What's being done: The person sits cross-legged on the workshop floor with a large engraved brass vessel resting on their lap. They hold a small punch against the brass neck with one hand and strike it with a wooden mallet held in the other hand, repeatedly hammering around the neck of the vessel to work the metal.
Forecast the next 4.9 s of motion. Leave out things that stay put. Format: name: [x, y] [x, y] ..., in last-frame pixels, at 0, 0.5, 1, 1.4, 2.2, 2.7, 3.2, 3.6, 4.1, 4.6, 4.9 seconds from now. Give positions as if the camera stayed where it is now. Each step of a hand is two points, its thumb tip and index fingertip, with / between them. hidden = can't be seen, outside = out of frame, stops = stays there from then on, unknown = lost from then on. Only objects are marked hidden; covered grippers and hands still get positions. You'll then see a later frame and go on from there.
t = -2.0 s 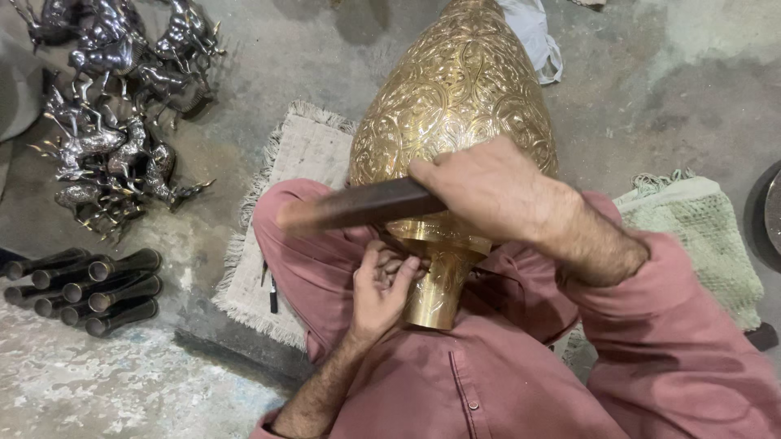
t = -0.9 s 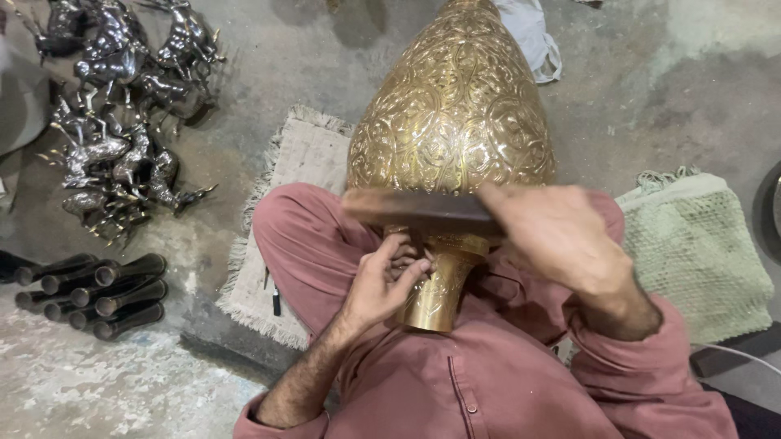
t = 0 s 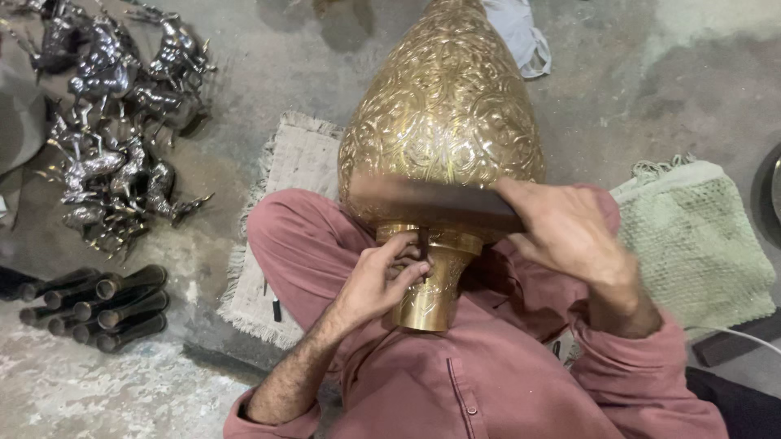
dark wooden mallet stick: [466, 206] [470, 210] [530, 231] [516, 249] [512, 250] [558, 226] [530, 233] [506, 239] [516, 241] [523, 240] [537, 234]
small metal punch: [423, 244] [426, 249] [433, 253] [450, 265] [432, 246] [441, 246] [449, 245] [445, 250] [450, 250] stops
left hand: [425, 268]/[418, 238] [423, 274]/[420, 243] [430, 272]/[445, 240] [427, 279]/[457, 259] [427, 266]/[443, 239] [431, 262]/[447, 236] [434, 260]/[451, 232] [437, 262]/[454, 242] stops
right hand: [510, 227]/[495, 196] [509, 240]/[500, 208] [505, 264]/[524, 227] [519, 280]/[531, 252] [520, 278]/[528, 249] [525, 256]/[534, 233] [527, 256]/[532, 227] [532, 258]/[524, 229] [536, 266]/[532, 231] [530, 266]/[531, 227] [523, 259]/[526, 224]

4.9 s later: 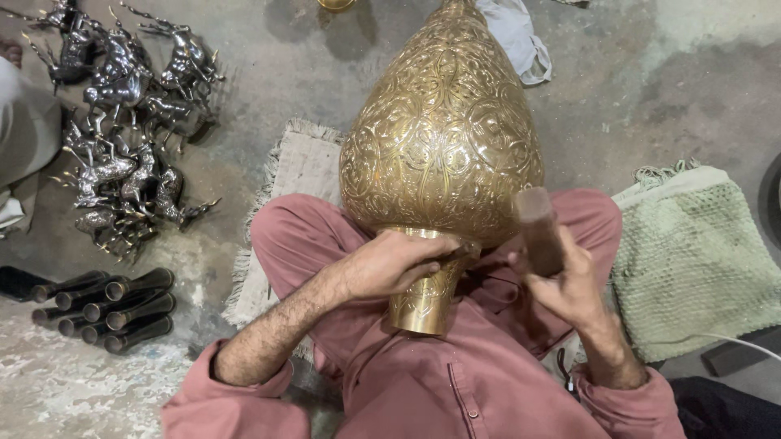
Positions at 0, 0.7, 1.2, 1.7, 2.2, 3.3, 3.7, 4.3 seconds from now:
dark wooden mallet stick: [541, 240] [516, 216] [479, 214] [492, 193] [459, 193] [455, 205] [447, 205] [451, 188]
small metal punch: [456, 254] [432, 244] [410, 246] [412, 243] [412, 241] [412, 244] [412, 245] [406, 246]
left hand: [438, 268]/[459, 242] [426, 264]/[432, 232] [413, 262]/[413, 241] [419, 260]/[416, 232] [418, 261]/[411, 241] [418, 264]/[411, 252] [419, 266]/[415, 257] [416, 265]/[405, 250]
right hand: [527, 265]/[530, 230] [527, 249]/[523, 204] [509, 230]/[498, 195] [536, 191]/[511, 155] [497, 189]/[497, 185] [505, 193]/[495, 193] [503, 203]/[487, 197] [494, 204]/[487, 173]

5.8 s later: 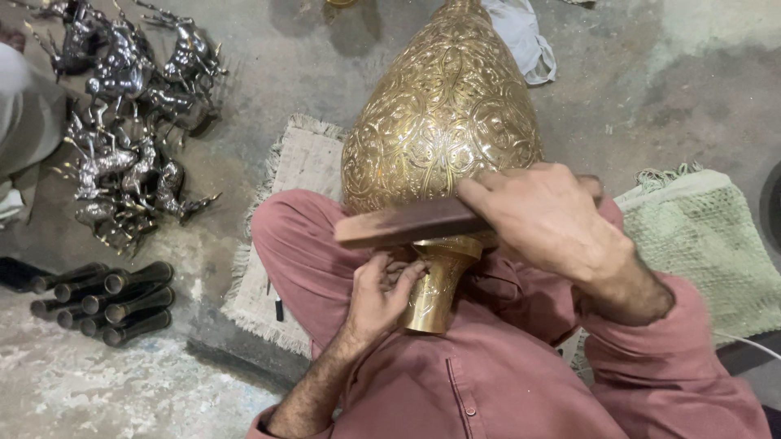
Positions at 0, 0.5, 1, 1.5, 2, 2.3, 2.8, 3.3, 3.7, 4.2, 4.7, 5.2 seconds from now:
dark wooden mallet stick: [451, 217] [447, 206] [491, 222] [499, 240] [480, 204] [455, 189] [453, 210] [441, 208] [444, 208] [483, 215] [521, 235] [494, 240]
small metal punch: [406, 255] [416, 245] [438, 246] [448, 252] [399, 243] [404, 241] [408, 244] [405, 246] [405, 246] [432, 243] [447, 249] [440, 252]
left hand: [415, 265]/[407, 260] [417, 263]/[416, 242] [435, 263]/[438, 234] [433, 271]/[446, 247] [403, 259]/[399, 229] [409, 259]/[409, 238] [415, 261]/[406, 243] [413, 261]/[408, 253] [413, 262]/[407, 243] [425, 262]/[427, 232] [435, 268]/[453, 238] [428, 270]/[433, 255]
right hand: [497, 213]/[482, 194] [486, 214]/[478, 196] [519, 255]/[516, 211] [522, 267]/[521, 233] [515, 237]/[516, 197] [492, 205]/[485, 183] [503, 211]/[485, 190] [488, 203]/[475, 192] [498, 204]/[484, 194] [506, 239]/[503, 209] [518, 264]/[526, 237] [523, 266]/[520, 236]

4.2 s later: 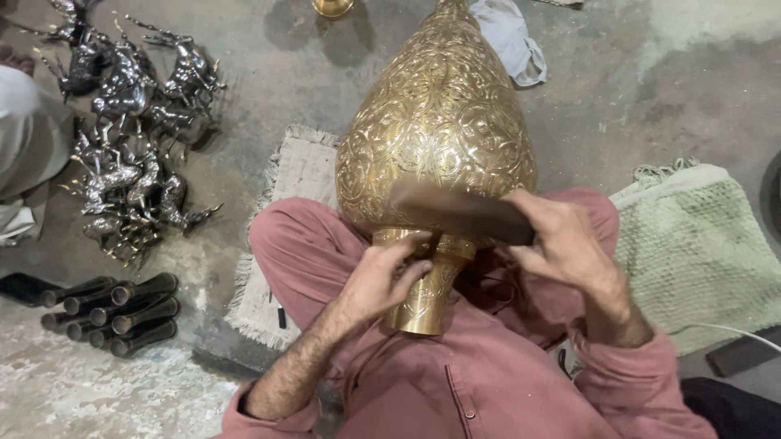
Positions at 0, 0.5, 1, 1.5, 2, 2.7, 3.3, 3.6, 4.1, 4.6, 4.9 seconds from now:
dark wooden mallet stick: [482, 217] [521, 236] [495, 242] [500, 239] [533, 217] [506, 241] [517, 237] [505, 243] [483, 215] [437, 180] [456, 205]
small metal punch: [432, 246] [447, 252] [440, 255] [434, 249] [438, 250] [440, 255] [448, 251] [438, 262] [417, 246] [406, 245] [408, 248]
left hand: [426, 266]/[427, 236] [436, 271]/[452, 241] [430, 274]/[434, 259] [429, 271]/[437, 246] [430, 267]/[442, 240] [434, 269]/[448, 249] [435, 269]/[455, 235] [421, 278]/[449, 247] [416, 262]/[419, 245] [413, 267]/[403, 241] [416, 267]/[405, 241]
right hand: [506, 241]/[501, 211] [519, 265]/[527, 238] [526, 267]/[521, 237] [531, 256]/[521, 227] [526, 242]/[542, 218] [536, 254]/[532, 231] [540, 263]/[540, 228] [530, 253]/[525, 229] [504, 230]/[506, 208] [469, 188]/[472, 167] [484, 204]/[470, 189]

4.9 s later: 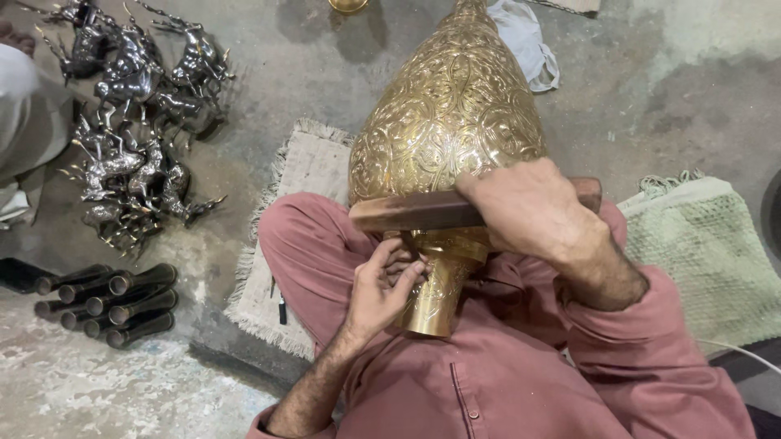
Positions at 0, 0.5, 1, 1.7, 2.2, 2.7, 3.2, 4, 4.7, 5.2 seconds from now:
dark wooden mallet stick: [461, 207] [455, 192] [472, 203] [468, 204] [448, 207] [458, 224] [489, 214] [461, 225] [480, 233] [491, 224]
small metal punch: [410, 248] [414, 246] [423, 247] [405, 263] [405, 261] [404, 266] [404, 253] [406, 263] [429, 255] [431, 254]
left hand: [417, 267]/[407, 241] [418, 269]/[415, 243] [416, 271]/[418, 243] [415, 280]/[403, 257] [412, 278]/[405, 257] [416, 275]/[414, 261] [406, 272]/[406, 248] [407, 276]/[403, 259] [424, 274]/[419, 258] [423, 274]/[432, 244]
right hand: [490, 207]/[476, 191] [498, 201]/[488, 191] [512, 230]/[506, 196] [505, 225]/[501, 191] [487, 218]/[475, 191] [497, 226]/[484, 213] [516, 242]/[520, 209] [497, 227]/[481, 203] [510, 258]/[504, 221] [487, 252]/[497, 227]

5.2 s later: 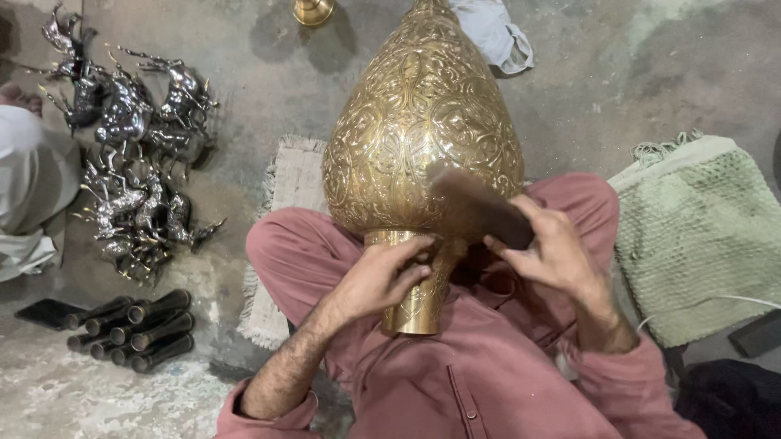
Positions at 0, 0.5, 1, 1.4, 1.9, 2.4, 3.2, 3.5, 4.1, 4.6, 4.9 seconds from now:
dark wooden mallet stick: [491, 213] [513, 243] [498, 290] [500, 298] [539, 271] [525, 256] [508, 252] [492, 250] [497, 278] [514, 271] [537, 247]
small metal punch: [433, 250] [440, 266] [438, 288] [440, 293] [446, 275] [414, 243] [442, 260] [453, 265] [445, 272] [441, 271] [441, 259]
left hand: [427, 271]/[433, 240] [430, 281]/[450, 257] [419, 293]/[456, 280] [417, 295]/[458, 284] [424, 289]/[449, 269] [408, 259]/[420, 230] [424, 277]/[449, 248] [420, 279]/[456, 259] [422, 274]/[456, 263] [419, 278]/[444, 265] [424, 274]/[443, 254]
right hand: [490, 241]/[497, 215] [503, 270]/[514, 249] [493, 294]/[512, 276] [512, 301]/[512, 285] [518, 283]/[530, 269] [504, 287]/[517, 254] [488, 279]/[504, 262] [485, 279]/[503, 257] [503, 292]/[513, 274] [518, 285]/[528, 261] [515, 274]/[528, 256]

